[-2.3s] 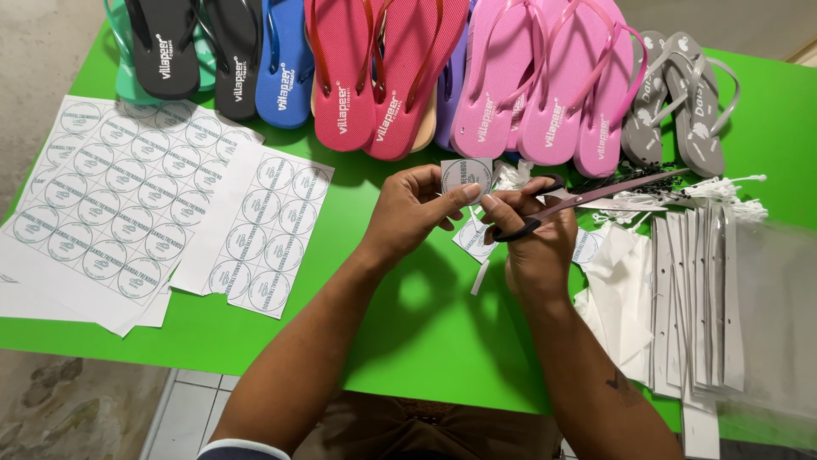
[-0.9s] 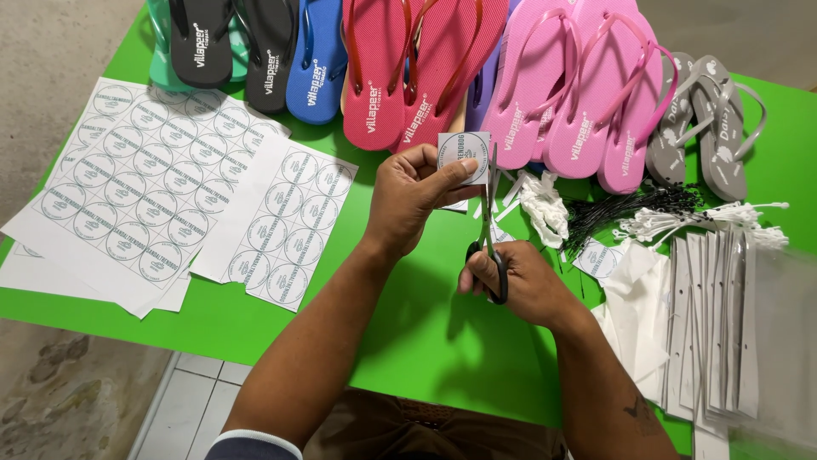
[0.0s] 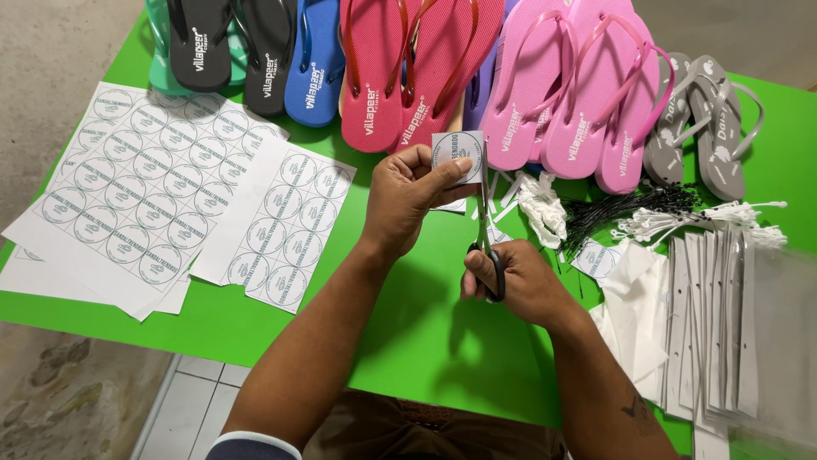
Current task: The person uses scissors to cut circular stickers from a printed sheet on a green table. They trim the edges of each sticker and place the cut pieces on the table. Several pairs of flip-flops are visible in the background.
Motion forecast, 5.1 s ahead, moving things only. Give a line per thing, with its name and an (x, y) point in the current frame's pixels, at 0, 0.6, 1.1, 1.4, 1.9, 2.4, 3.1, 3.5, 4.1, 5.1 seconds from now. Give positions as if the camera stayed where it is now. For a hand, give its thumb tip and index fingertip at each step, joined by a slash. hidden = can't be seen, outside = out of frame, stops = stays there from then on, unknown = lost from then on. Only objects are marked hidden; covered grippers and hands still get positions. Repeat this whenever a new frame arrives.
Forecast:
black-handled scissors: (485, 230) (483, 227) (556, 194) (603, 212) (583, 205) (603, 203) (605, 207) (600, 205) (488, 229) (487, 229)
small square sticker with round logo: (457, 157) (455, 156) (468, 165) (487, 204) (484, 217) (493, 194) (490, 190) (493, 180) (463, 151) (464, 154)
left hand: (469, 160)/(453, 170) (468, 158)/(452, 167) (478, 170)/(462, 175) (494, 216)/(482, 208) (492, 213)/(492, 205) (498, 215)/(488, 207) (496, 198)/(485, 200) (495, 189)/(485, 197) (470, 154)/(459, 169) (471, 156)/(458, 171)
right hand: (464, 251)/(470, 294) (459, 250)/(468, 291) (550, 201)/(486, 234) (510, 207)/(533, 197) (499, 212)/(538, 197) (517, 207)/(546, 198) (516, 205)/(546, 200) (513, 201)/(538, 199) (468, 246)/(458, 279) (465, 248)/(466, 292)

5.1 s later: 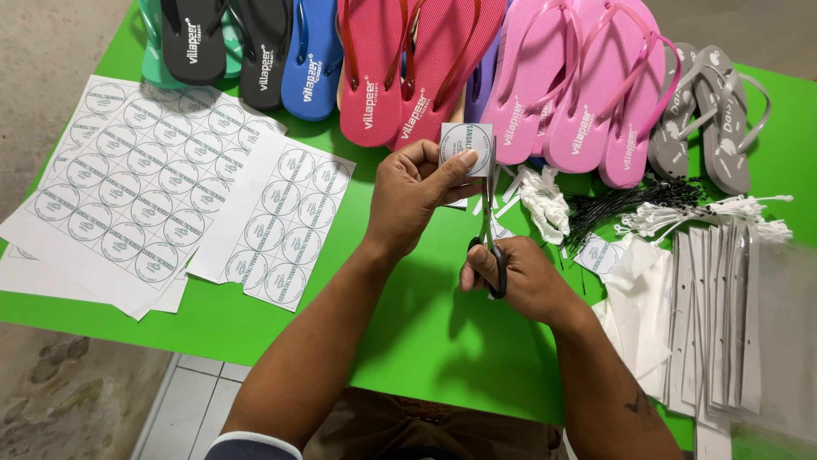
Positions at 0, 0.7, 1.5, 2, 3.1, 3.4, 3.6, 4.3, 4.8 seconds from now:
black-handled scissors: (489, 226) (488, 224) (482, 226) (475, 227) (482, 226) (483, 223) (483, 222) (606, 208) (629, 203)
small square sticker with round logo: (466, 149) (463, 148) (454, 151) (445, 155) (454, 162) (457, 164) (457, 163) (499, 192) (508, 182)
left hand: (473, 151)/(460, 166) (473, 150)/(458, 166) (467, 137)/(460, 150) (460, 140)/(455, 152) (467, 148)/(461, 160) (471, 151)/(465, 160) (471, 150)/(465, 159) (509, 189)/(502, 190) (495, 184)/(487, 179)
right hand: (467, 245)/(468, 290) (466, 243)/(467, 290) (458, 248)/(467, 289) (453, 251)/(464, 292) (458, 248)/(467, 288) (459, 246)/(467, 289) (456, 244)/(469, 289) (523, 195)/(525, 202) (554, 180)/(543, 179)

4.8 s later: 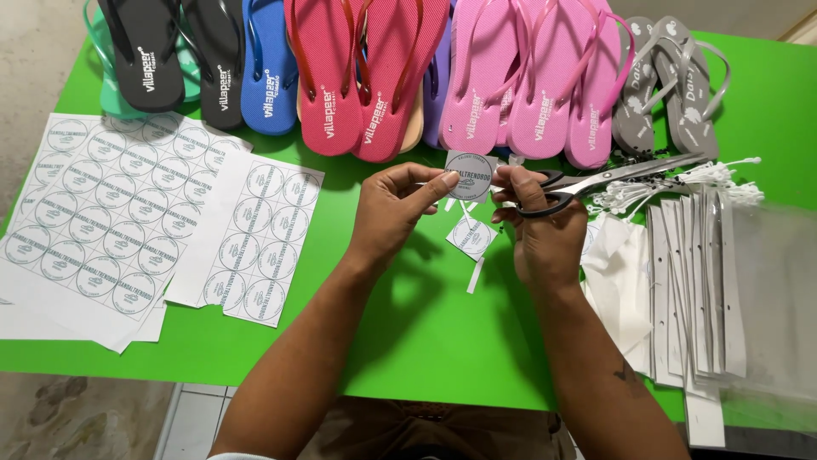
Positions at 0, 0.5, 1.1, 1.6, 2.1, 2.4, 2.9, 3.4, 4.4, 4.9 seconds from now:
black-handled scissors: (587, 184) (579, 181) (486, 169) (473, 164) (495, 146) (503, 154) (504, 149) (517, 160) (511, 156) (501, 154)
small square sticker with round logo: (468, 176) (424, 164) (409, 175) (411, 176) (408, 175) (406, 175) (408, 175) (420, 183) (419, 190) (419, 191)
left hand: (455, 179)/(450, 175) (413, 165)/(409, 173) (398, 177)/(400, 186) (398, 178)/(401, 185) (393, 176)/(397, 184) (390, 174)/(394, 182) (391, 174)/(394, 181) (406, 180)/(407, 191) (382, 161)/(378, 189) (395, 173)/(393, 195)
right hand: (512, 169)/(503, 169) (498, 172)/(497, 162) (445, 198)/(466, 188) (465, 186)/(473, 174) (442, 183)/(467, 172) (436, 181)/(458, 175) (453, 176)/(476, 170) (464, 175)/(483, 175) (459, 176)/(477, 182) (452, 178)/(468, 184)

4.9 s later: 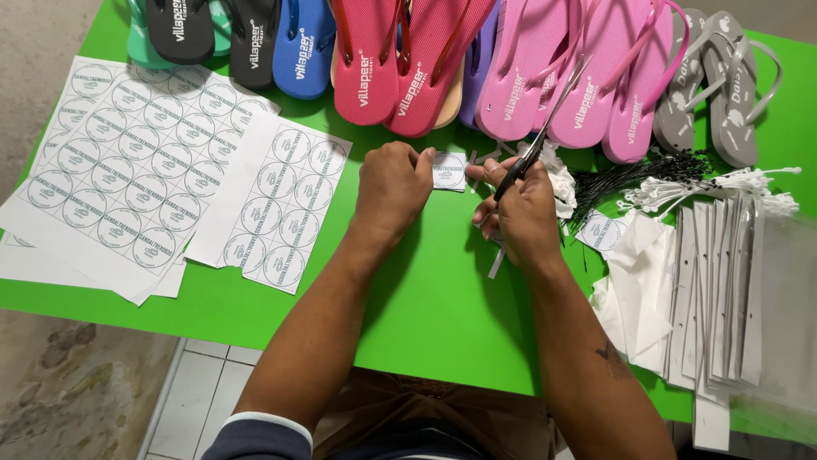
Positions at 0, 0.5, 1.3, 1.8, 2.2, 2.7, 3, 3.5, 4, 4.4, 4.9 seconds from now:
black-handled scissors: (541, 138) (540, 137) (546, 142) (503, 114) (507, 120) (537, 133) (555, 136) (659, 185) (606, 182) (594, 190) (589, 189)
left hand: (426, 150)/(420, 171) (436, 170)/(420, 168) (421, 156)/(420, 158) (435, 189)/(415, 178) (435, 190)/(414, 178) (431, 201)/(410, 183) (434, 213)/(412, 192) (479, 269)/(461, 240) (482, 271)/(462, 244) (480, 273)/(460, 243) (476, 282)/(465, 254)
right hand: (487, 158)/(501, 166) (481, 155)/(496, 161) (489, 159)/(497, 166) (457, 145)/(474, 142) (460, 148)/(476, 143) (475, 159)/(489, 166) (500, 144)/(504, 157) (623, 170)/(593, 173) (552, 186)/(535, 185) (545, 189)/(517, 217) (532, 191)/(518, 217)

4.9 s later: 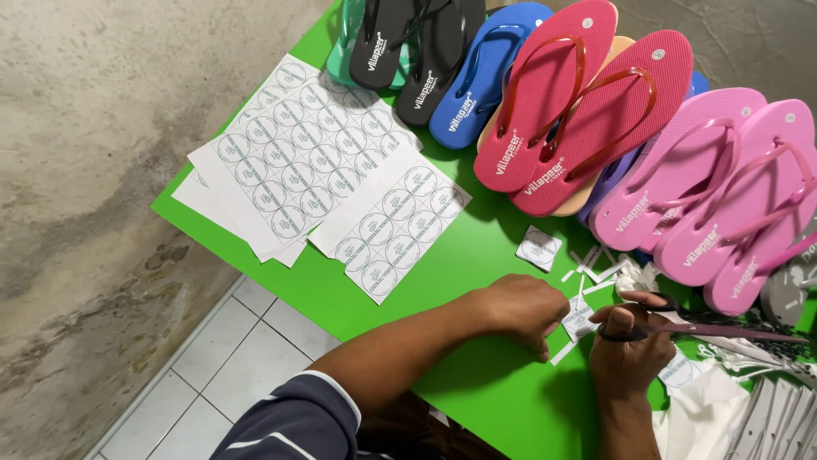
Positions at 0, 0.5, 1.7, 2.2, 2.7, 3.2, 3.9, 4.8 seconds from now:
black-handled scissors: (683, 327) (683, 327) (680, 346) (656, 329) (748, 341) (705, 341) (730, 341) (663, 310)
partly cut sheet of eight stickers: (392, 221) (392, 221) (417, 228) (493, 305) (599, 270) (583, 191) (612, 226) (575, 178)
left hand: (541, 362)/(539, 333) (582, 356)/(567, 333) (411, 196)/(397, 197) (501, 283)/(486, 276) (575, 279)/(561, 277) (573, 231)/(565, 215) (573, 228)/(559, 217) (597, 218)/(586, 203)
right hand: (627, 307)/(599, 320) (636, 308)/(629, 299) (622, 330)/(612, 307) (566, 330)/(588, 305) (675, 318)/(685, 307) (620, 312)/(653, 305) (658, 300)/(692, 312) (641, 326)/(591, 300)

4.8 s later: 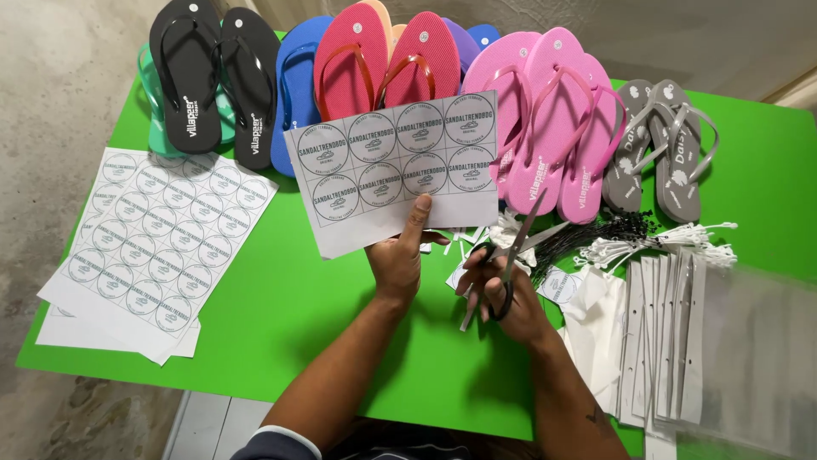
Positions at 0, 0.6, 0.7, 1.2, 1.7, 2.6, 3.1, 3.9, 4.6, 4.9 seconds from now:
black-handled scissors: (513, 253) (462, 278) (462, 279) (467, 275) (467, 272) (467, 269) (464, 268) stops
partly cut sheet of eight stickers: (396, 171) (394, 180) (405, 181) (410, 187) (412, 187) (412, 188) (412, 185) (408, 188) (401, 187) (407, 190)
left hand: (424, 201)/(416, 189) (428, 221)/(423, 214) (431, 226)/(420, 212) (443, 220)/(430, 204) (444, 218)/(435, 202) (443, 219)/(431, 207) (441, 219)/(429, 207) (430, 215)/(412, 200) (435, 216)/(400, 192) (435, 214)/(403, 190)
right hand: (493, 278)/(464, 265) (443, 315)/(451, 322) (444, 313)/(452, 322) (447, 307)/(455, 320) (449, 302)/(458, 321) (449, 298)/(460, 322) (448, 297)/(457, 323) (441, 299)/(455, 323) stops

